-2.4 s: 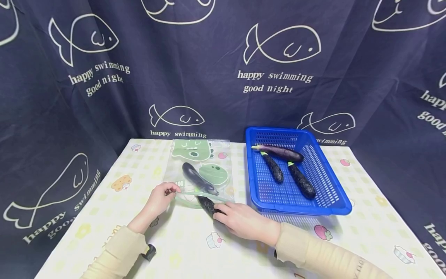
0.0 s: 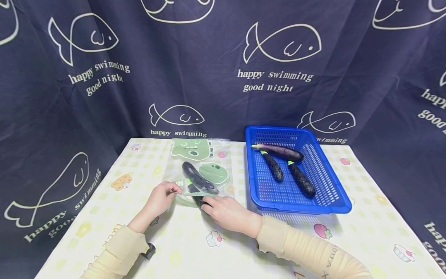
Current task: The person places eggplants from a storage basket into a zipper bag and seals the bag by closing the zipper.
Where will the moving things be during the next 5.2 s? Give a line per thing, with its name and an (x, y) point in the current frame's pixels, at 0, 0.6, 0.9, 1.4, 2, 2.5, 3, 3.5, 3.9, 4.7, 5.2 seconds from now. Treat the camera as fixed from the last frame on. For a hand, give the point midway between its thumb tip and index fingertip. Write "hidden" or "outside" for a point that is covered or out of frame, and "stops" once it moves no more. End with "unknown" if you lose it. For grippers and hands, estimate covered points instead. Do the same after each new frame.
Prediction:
right hand: (210, 211) (215, 216) (212, 216) (210, 214) (210, 212) (209, 208) (209, 209) (212, 213) (217, 207) (238, 183) (249, 168)

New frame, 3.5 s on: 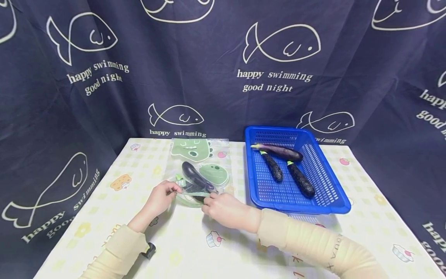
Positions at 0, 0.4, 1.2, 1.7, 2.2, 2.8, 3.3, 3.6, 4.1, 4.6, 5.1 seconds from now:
right hand: (212, 214) (217, 207) (237, 183) (248, 169) (258, 157) (269, 149) (278, 146) (282, 144) (287, 148) (287, 151) (286, 152)

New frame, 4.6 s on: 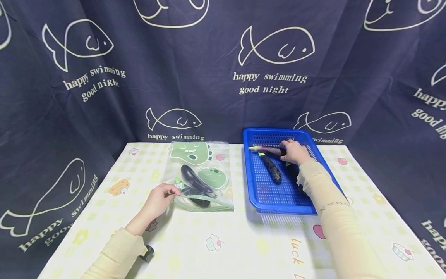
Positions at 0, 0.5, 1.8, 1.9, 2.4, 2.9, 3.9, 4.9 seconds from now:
long purple eggplant: (277, 152) (278, 152) (277, 149) (277, 149) (275, 148) (276, 147) (276, 150) (266, 153)
right hand: (285, 152) (284, 153) (285, 151) (284, 150) (283, 150) (283, 148) (282, 151) (273, 153)

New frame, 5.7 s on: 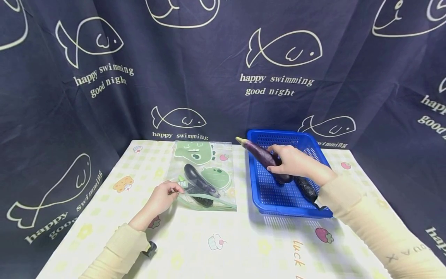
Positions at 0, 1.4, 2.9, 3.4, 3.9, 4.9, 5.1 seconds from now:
long purple eggplant: (266, 160) (249, 183) (229, 215) (222, 216) (215, 215) (205, 210) (203, 208)
right hand: (271, 161) (255, 186) (235, 217) (228, 219) (219, 217) (211, 216) (209, 215)

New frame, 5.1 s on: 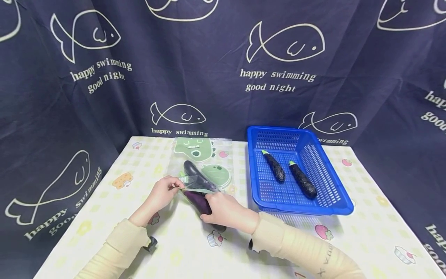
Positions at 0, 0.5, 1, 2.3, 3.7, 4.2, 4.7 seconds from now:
right hand: (209, 212) (210, 211) (213, 209) (216, 212) (221, 226) (219, 222) (217, 219)

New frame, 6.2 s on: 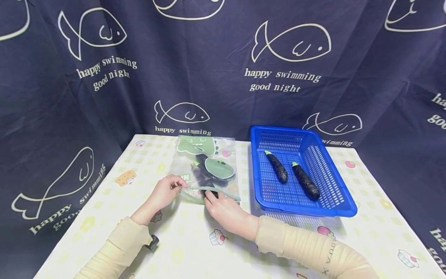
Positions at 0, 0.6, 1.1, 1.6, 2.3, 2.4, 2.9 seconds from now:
long purple eggplant: (206, 184) (206, 182) (206, 182) (206, 182) (203, 177) (202, 176) (200, 173)

